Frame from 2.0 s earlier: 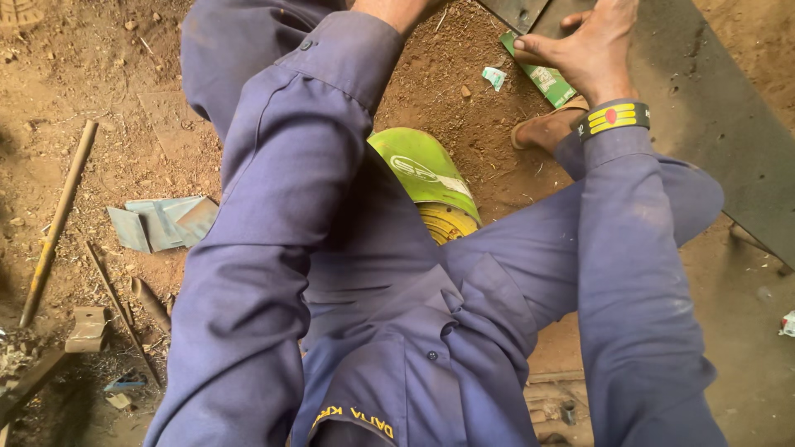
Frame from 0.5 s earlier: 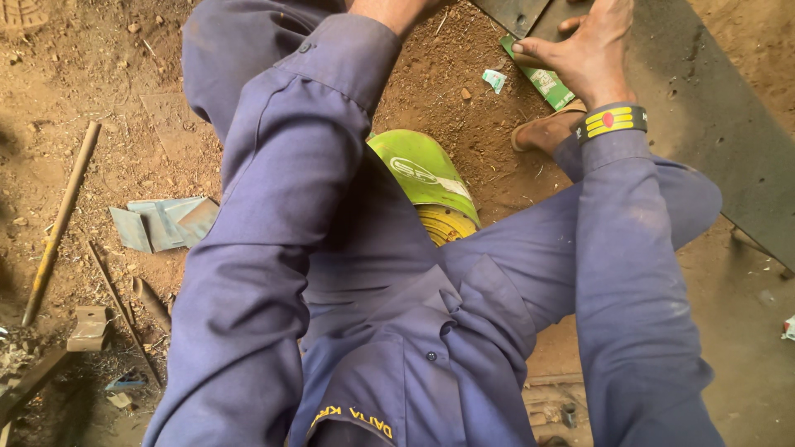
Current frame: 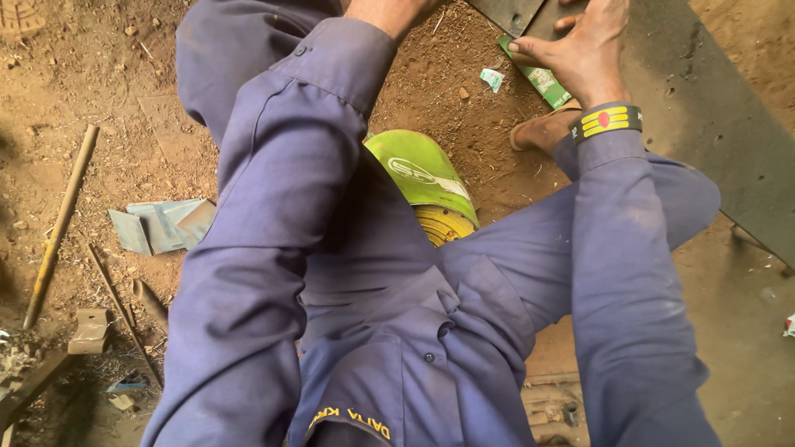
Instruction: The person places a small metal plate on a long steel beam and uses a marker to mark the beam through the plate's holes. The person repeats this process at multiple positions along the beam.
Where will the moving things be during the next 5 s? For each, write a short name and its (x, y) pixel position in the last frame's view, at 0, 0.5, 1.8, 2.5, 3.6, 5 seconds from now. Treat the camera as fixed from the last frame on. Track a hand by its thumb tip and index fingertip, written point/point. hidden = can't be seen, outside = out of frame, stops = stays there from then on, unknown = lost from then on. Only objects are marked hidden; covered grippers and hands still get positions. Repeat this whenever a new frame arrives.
small square metal plate with four holes: (509, 11) outside outside outside outside outside
right hand: (528, 44)/outside (513, 55)/outside (500, 83)/outside (500, 84)/outside (508, 69)/outside (512, 57)/outside

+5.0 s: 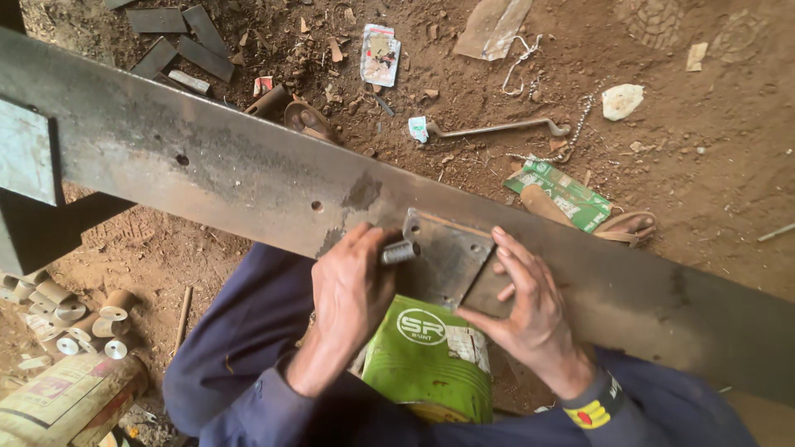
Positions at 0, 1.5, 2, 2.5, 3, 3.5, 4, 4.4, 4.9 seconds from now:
black marker pen: (376, 260) (374, 236) (374, 238) (375, 236) (374, 235) (364, 260) (369, 252) (374, 251) (366, 262)
left hand: (386, 262)/(396, 232) (400, 239)/(391, 227) (400, 239)/(392, 226) (398, 238)/(391, 226) (397, 238)/(394, 229) (387, 274)/(393, 245) (401, 258)/(398, 251) (399, 251)/(393, 250) (396, 265)/(393, 260)
right hand: (459, 310)/(503, 248) (456, 305)/(500, 250) (459, 307)/(502, 247) (459, 304)/(499, 252) (461, 306)/(496, 247) (466, 288)/(506, 232) (473, 278)/(519, 226) (476, 274)/(518, 231) (473, 276)/(511, 229)

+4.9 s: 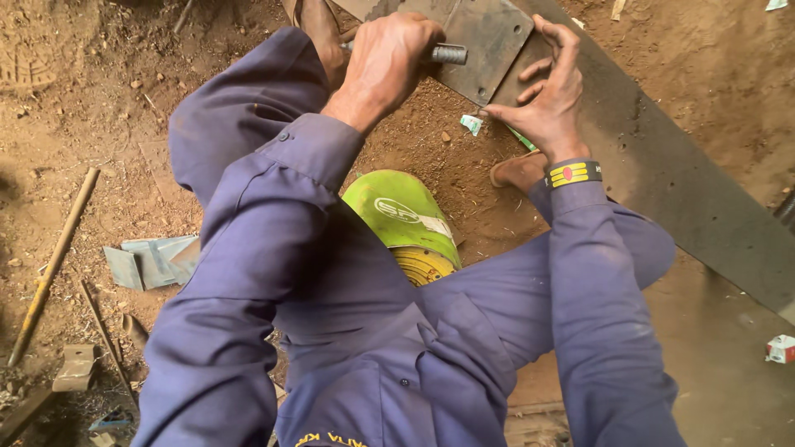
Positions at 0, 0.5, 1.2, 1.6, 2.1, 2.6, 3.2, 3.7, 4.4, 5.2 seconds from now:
black marker pen: (405, 51) (411, 53) (430, 31) (430, 36) (435, 32) outside outside outside outside (491, 18)
left hand: (434, 57)/(436, 47) (432, 49)/(438, 33) (445, 24)/(443, 13) (448, 8)/(450, 16) (452, 6)/(456, 17) outside outside outside outside (514, 29)/outside
right hand: (482, 107)/(540, 29) (484, 110)/(550, 19) (548, 67)/(538, 59) (565, 47)/(532, 59) (558, 54)/(537, 61) (498, 111)/(506, 85) (474, 179)/(479, 151) (469, 187)/(465, 170) (476, 118)/(486, 83) (471, 109)/(490, 68)

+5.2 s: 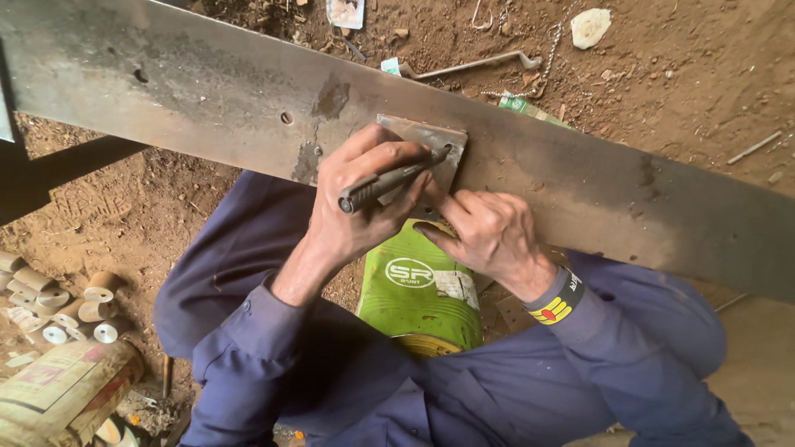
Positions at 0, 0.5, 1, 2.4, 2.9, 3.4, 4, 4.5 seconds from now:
black marker pen: (391, 179) (401, 183) (409, 188) (447, 191) (402, 173) (336, 175) (319, 184) (345, 183)
left hand: (425, 176)/(421, 150) (427, 183)/(428, 153) (439, 183)/(440, 155) (436, 184)/(448, 154) (442, 151)/(427, 151) (378, 147)/(361, 144) (358, 154)/(340, 158) (374, 162)/(359, 153)
right hand: (420, 230)/(431, 186) (421, 230)/(433, 188) (419, 229)/(440, 202) (432, 228)/(458, 222) (424, 229)/(439, 194) (429, 226)/(427, 177) (428, 214)/(428, 174) (429, 212)/(428, 163)

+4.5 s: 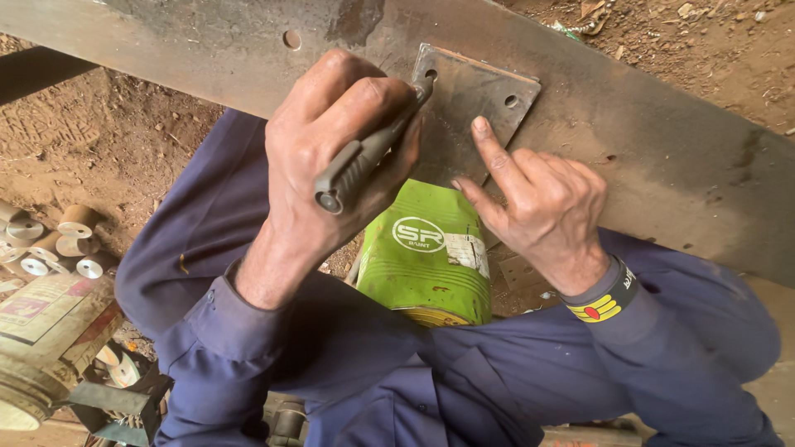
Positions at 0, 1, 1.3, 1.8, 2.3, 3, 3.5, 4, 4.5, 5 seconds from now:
small square metal plate with four holes: (463, 115) (463, 115) (464, 116) (466, 116) (460, 122) (457, 125) (455, 125) (457, 126) (455, 129) (454, 132)
black marker pen: (375, 147) (415, 151) (396, 124) (434, 153) (406, 134) (409, 160) (335, 208) (355, 185) (341, 124) (267, 74)
left hand: (416, 119)/(400, 106) (422, 128)/(425, 89) (430, 96)/(418, 87) (431, 126)/(428, 101) (431, 105)/(410, 106) (431, 109)/(405, 116) (355, 137)/(350, 91) (370, 124)/(365, 49) (364, 130)/(258, 34) (323, 102)/(246, 9)
right hand: (464, 180)/(476, 119) (462, 188)/(476, 117) (460, 187)/(475, 116) (459, 187)/(475, 116) (457, 188)/(472, 118) (455, 190)/(473, 120) (449, 206)/(490, 121) (479, 199)/(542, 99) (568, 130)/(655, 49) (543, 251)/(573, 230)

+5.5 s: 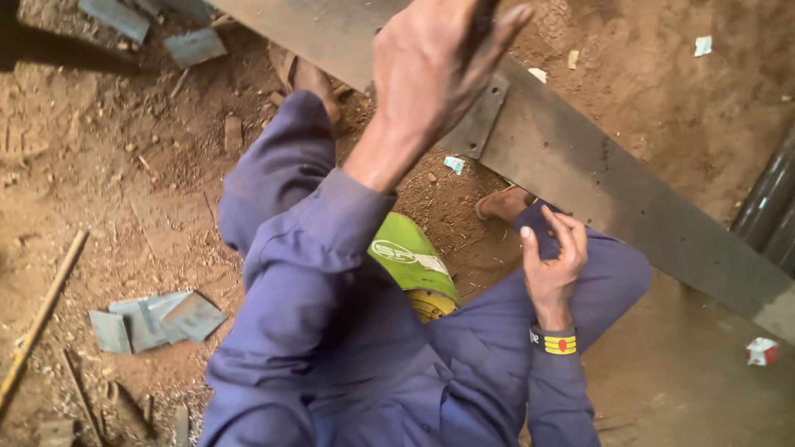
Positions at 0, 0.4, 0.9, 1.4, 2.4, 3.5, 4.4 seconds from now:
black marker pen: (477, 25) (483, 54) (459, 48) (451, 27) (478, 51) (500, 89) (523, 100)
left hand: (526, 14)/(484, 10) (523, 48)/(490, 40) (482, 34)/outside (468, 21)/outside (494, 56)/outside (498, 95)/(518, 48) (511, 100)/(531, 68)
right hand: (526, 228)/(544, 209) (510, 205)/(525, 184) (518, 163)/(562, 121) (534, 164)/(577, 128) (508, 152)/(570, 113) (464, 130)/(545, 82) (478, 128)/(546, 89)

